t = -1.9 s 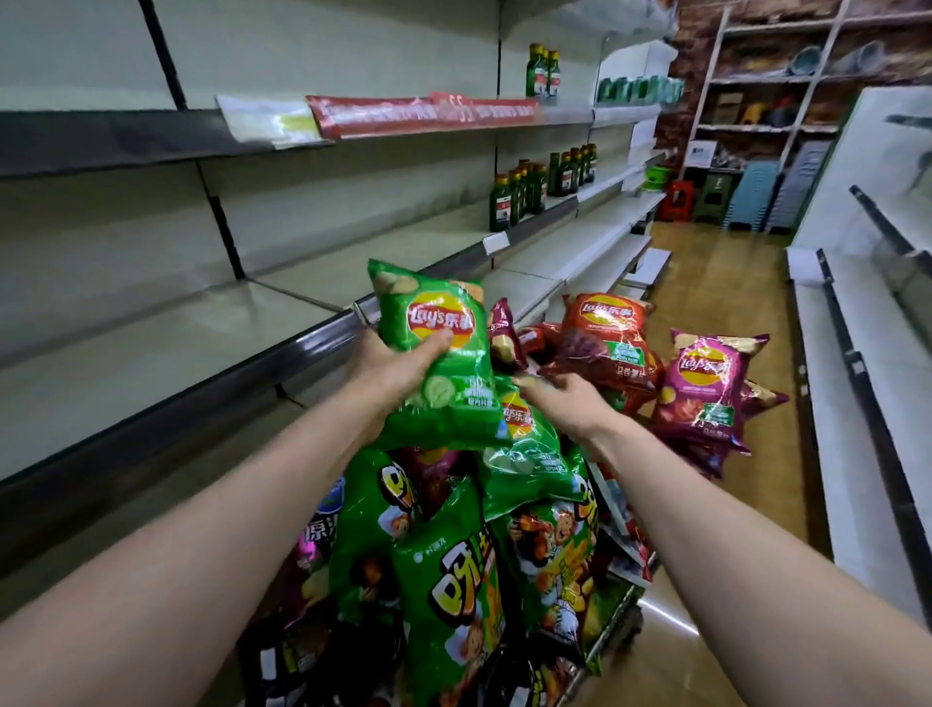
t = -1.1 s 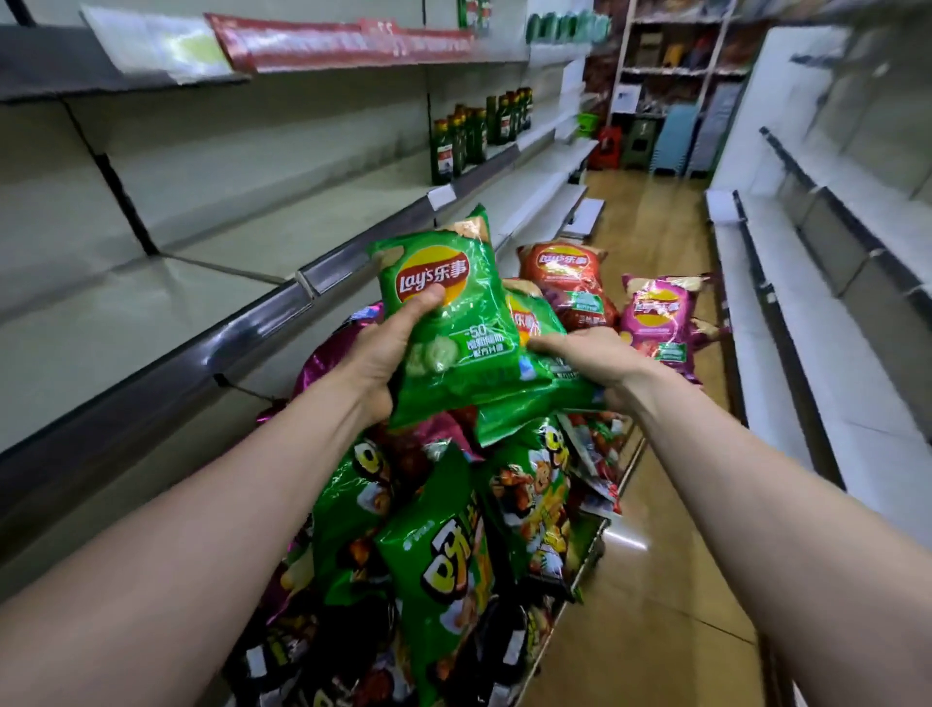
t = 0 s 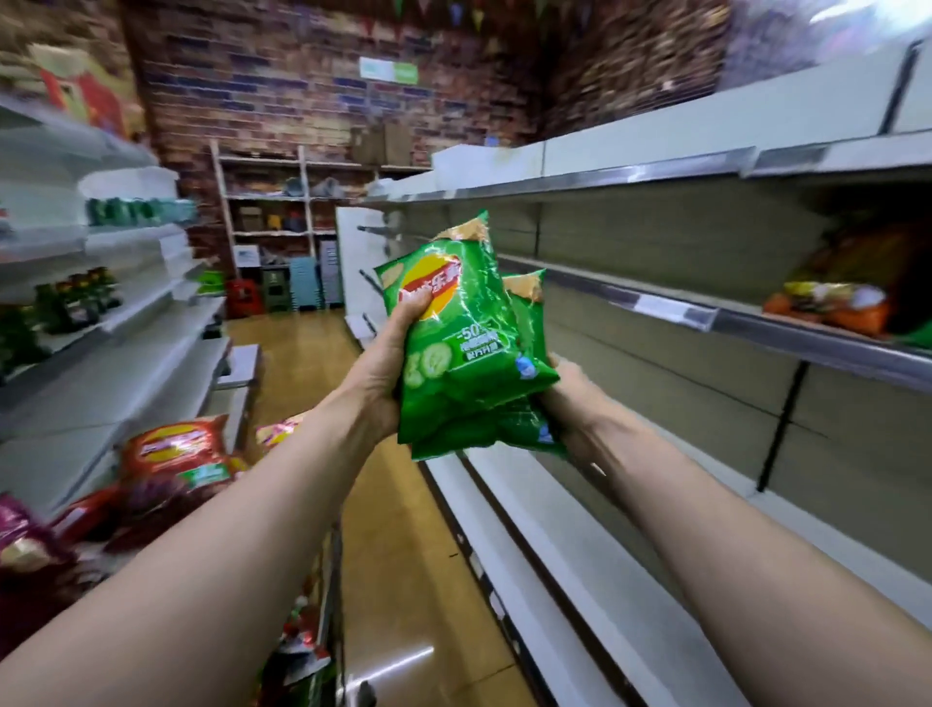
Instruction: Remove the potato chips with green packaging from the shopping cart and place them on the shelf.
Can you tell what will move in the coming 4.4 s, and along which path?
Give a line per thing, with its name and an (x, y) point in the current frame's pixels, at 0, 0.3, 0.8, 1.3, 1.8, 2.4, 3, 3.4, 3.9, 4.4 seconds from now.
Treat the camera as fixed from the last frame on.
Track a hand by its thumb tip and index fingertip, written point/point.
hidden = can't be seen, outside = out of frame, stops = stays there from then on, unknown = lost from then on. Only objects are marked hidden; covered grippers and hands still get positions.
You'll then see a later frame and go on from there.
green Lay's cucumber chip bag: (459, 332) (645, 290) (849, 280) (885, 269) (849, 267) (837, 271) outside outside outside outside
green Lay's cucumber chip bag: (521, 364) (678, 331) (897, 321) outside outside outside outside stops
left hand: (442, 297)/(474, 320) (632, 261)/(648, 285) (818, 252)/(840, 273) (883, 237)/(895, 262) (856, 246)/(877, 265) (851, 250)/(869, 271) outside outside outside outside
right hand: (500, 359)/(492, 369) (637, 330)/(630, 335) outside/(927, 311) outside outside (925, 292)/outside outside outside outside outside

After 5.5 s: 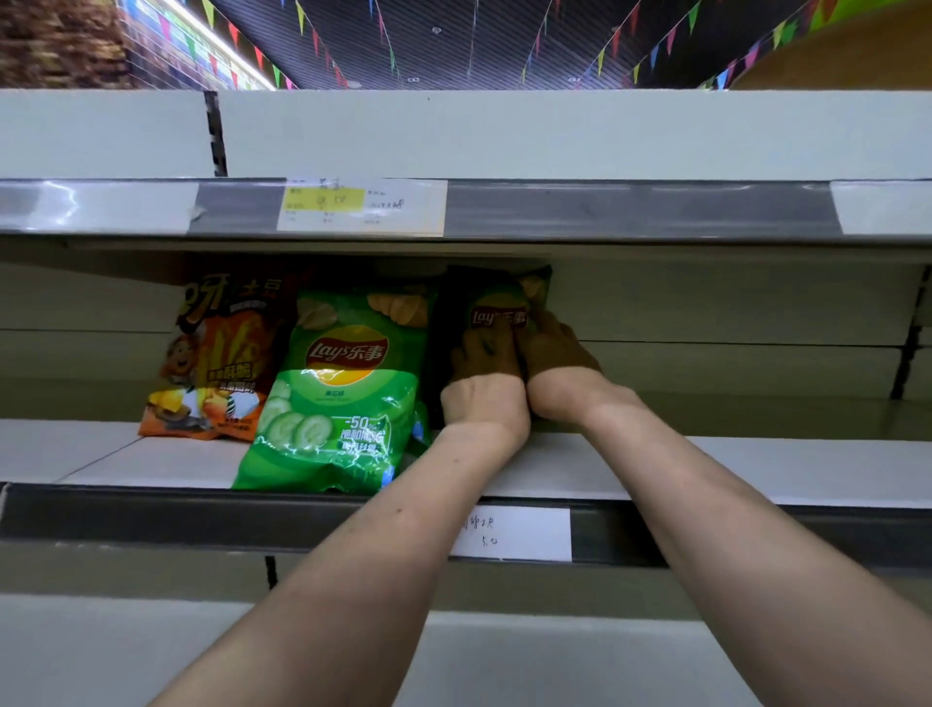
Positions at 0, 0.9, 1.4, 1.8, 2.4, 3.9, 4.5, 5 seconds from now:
left hand: (512, 374)/(498, 314) outside unknown
right hand: (502, 358)/(499, 323) outside unknown

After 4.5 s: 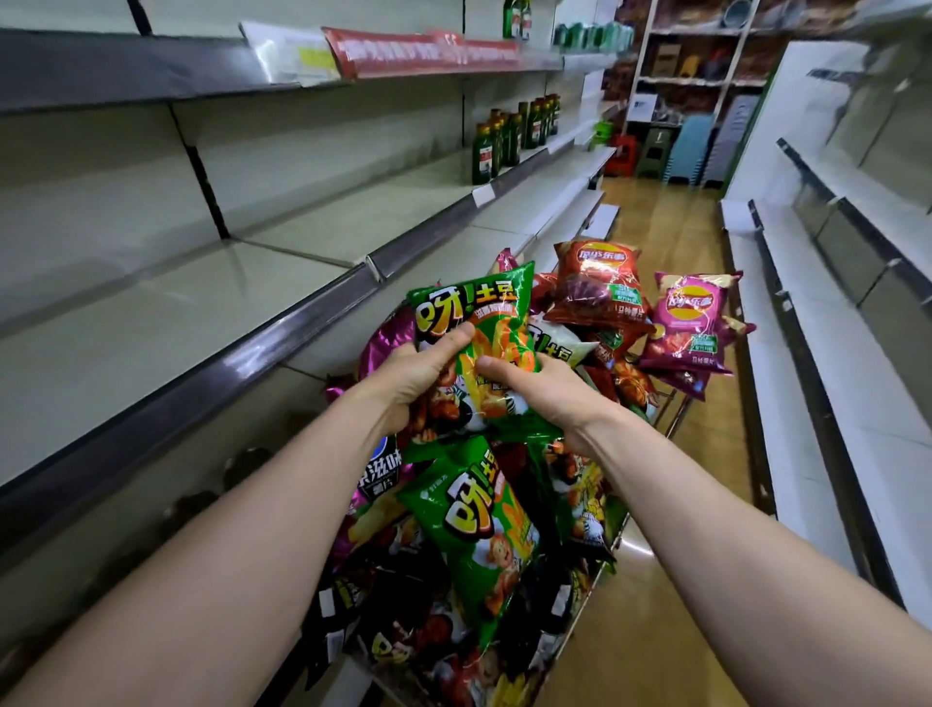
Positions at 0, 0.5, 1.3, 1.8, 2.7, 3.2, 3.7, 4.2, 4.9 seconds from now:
green Orion potato stick bag: (469, 354) (519, 378) (552, 427) outside hidden hidden hidden hidden hidden
green Orion potato stick bag: (478, 528) (477, 530) (464, 473) (766, 518) hidden hidden hidden hidden hidden
left hand: (488, 315)/(460, 355) (461, 439)/(429, 475) (475, 454)/(442, 443) (852, 480)/(749, 436) unknown
right hand: (474, 357)/(485, 366) (511, 383)/(535, 381) (540, 438)/(573, 417) outside unknown

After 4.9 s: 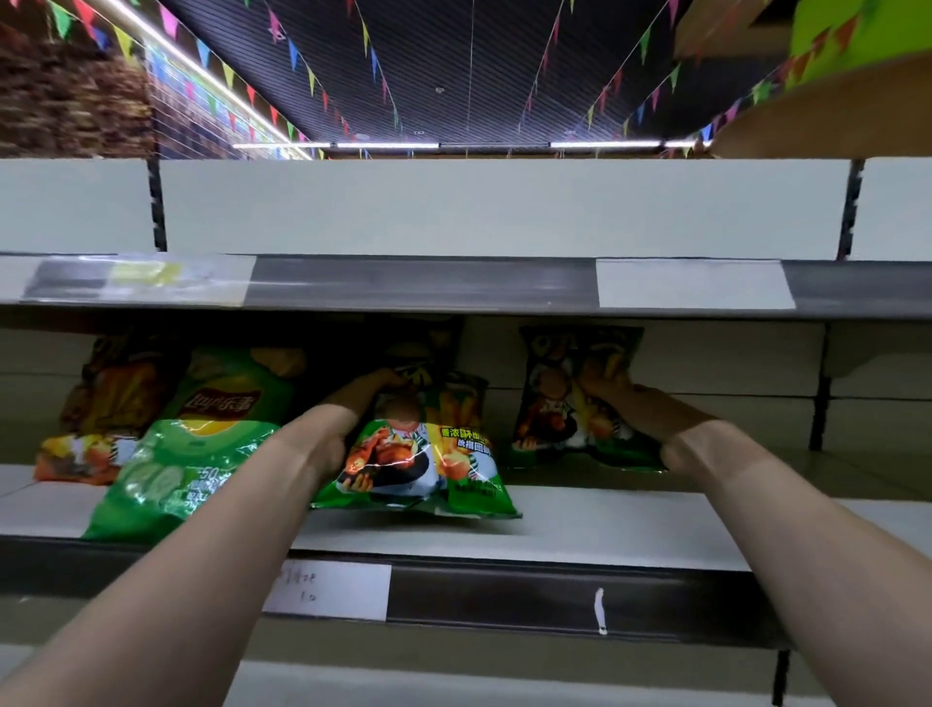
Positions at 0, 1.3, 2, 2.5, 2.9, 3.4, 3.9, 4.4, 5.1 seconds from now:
green Orion potato stick bag: (580, 396) (521, 378) hidden hidden hidden hidden hidden hidden hidden
green Orion potato stick bag: (419, 445) (416, 446) (524, 425) (521, 422) (523, 427) (492, 446) (492, 446) hidden hidden
left hand: (412, 380)/(418, 403) (391, 389)/(404, 400) (509, 382)/(462, 370) (491, 402)/(454, 416) (507, 408)/(480, 356) (440, 400)/(411, 375) outside unknown
right hand: (572, 374)/(578, 393) (431, 397)/(446, 445) (538, 379)/(531, 415) (553, 409)/(570, 412) (520, 407)/(521, 367) (491, 418)/(490, 387) outside unknown

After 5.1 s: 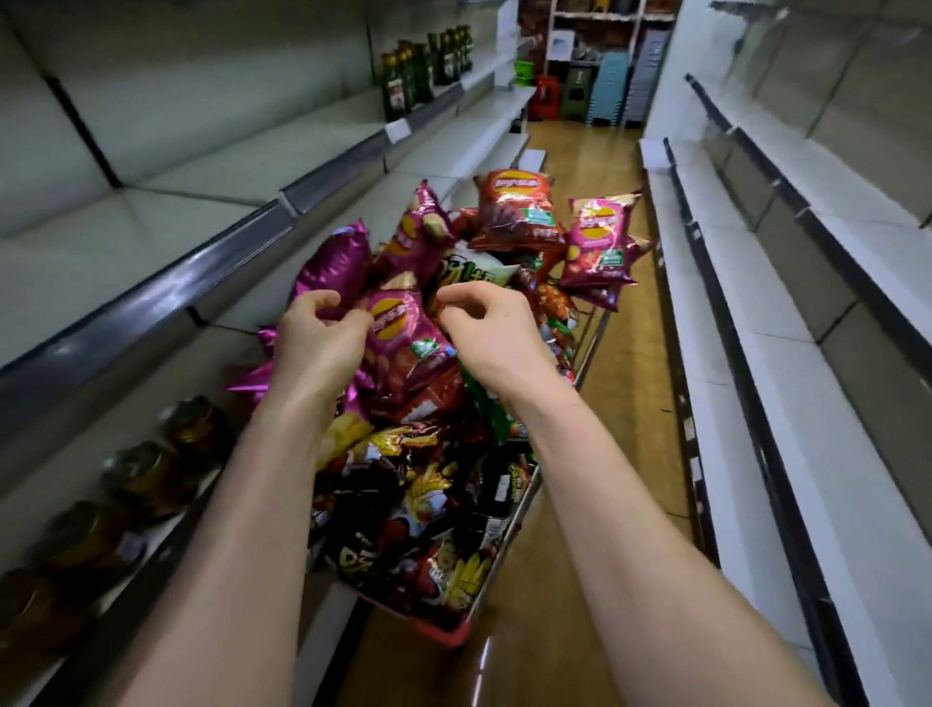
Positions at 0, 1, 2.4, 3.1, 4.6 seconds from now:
green Orion potato stick bag: (498, 405) (506, 375) (497, 273) (485, 318) hidden
left hand: (365, 309)/(344, 292) (437, 371)/(408, 366) (453, 294)/(456, 309) (495, 263)/(446, 281) unknown
right hand: (447, 303)/(435, 289) (515, 325)/(513, 341) (501, 242)/(524, 279) (489, 276)/(491, 297) unknown

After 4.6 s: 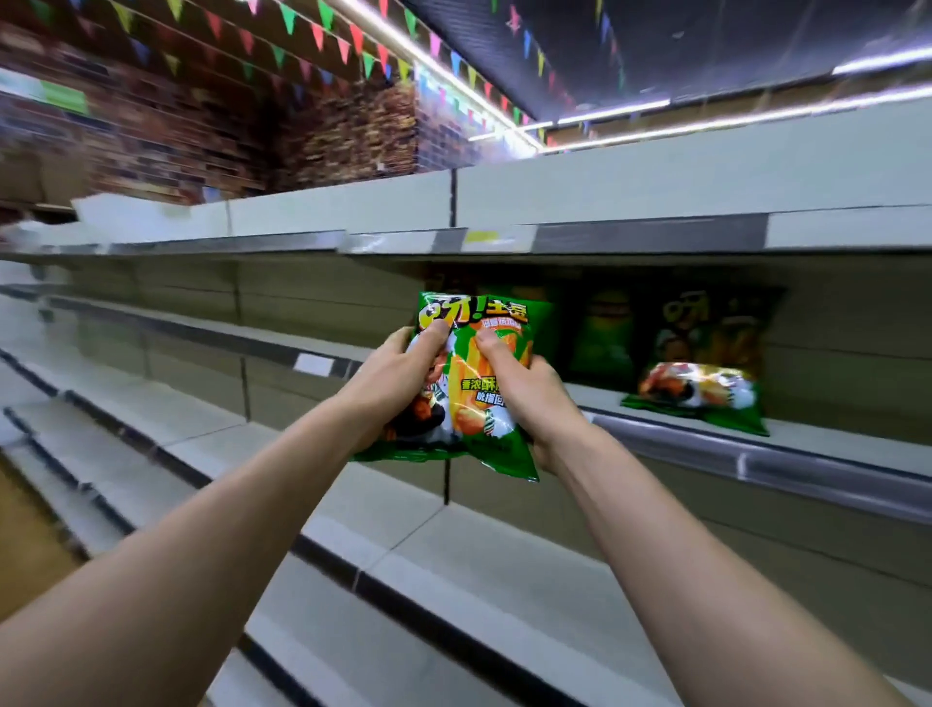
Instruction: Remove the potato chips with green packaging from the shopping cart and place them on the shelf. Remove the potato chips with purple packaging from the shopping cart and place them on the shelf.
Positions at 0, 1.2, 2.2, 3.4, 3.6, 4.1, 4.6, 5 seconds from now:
green Lay's cucumber chip bag: (536, 313) (536, 313) (485, 330) (490, 338) (490, 338) hidden hidden hidden
green Orion potato stick bag: (463, 382) (699, 345) (676, 349) (676, 349) (676, 349) hidden hidden hidden
left hand: (446, 317)/(439, 342) (686, 325)/(658, 350) (504, 315)/(488, 314) (422, 342)/(398, 328) (333, 433)/(326, 426) outside unknown
right hand: (469, 321)/(484, 349) (720, 323)/(738, 356) (552, 335)/(556, 312) (442, 340)/(445, 323) (362, 434)/(358, 419) outside unknown

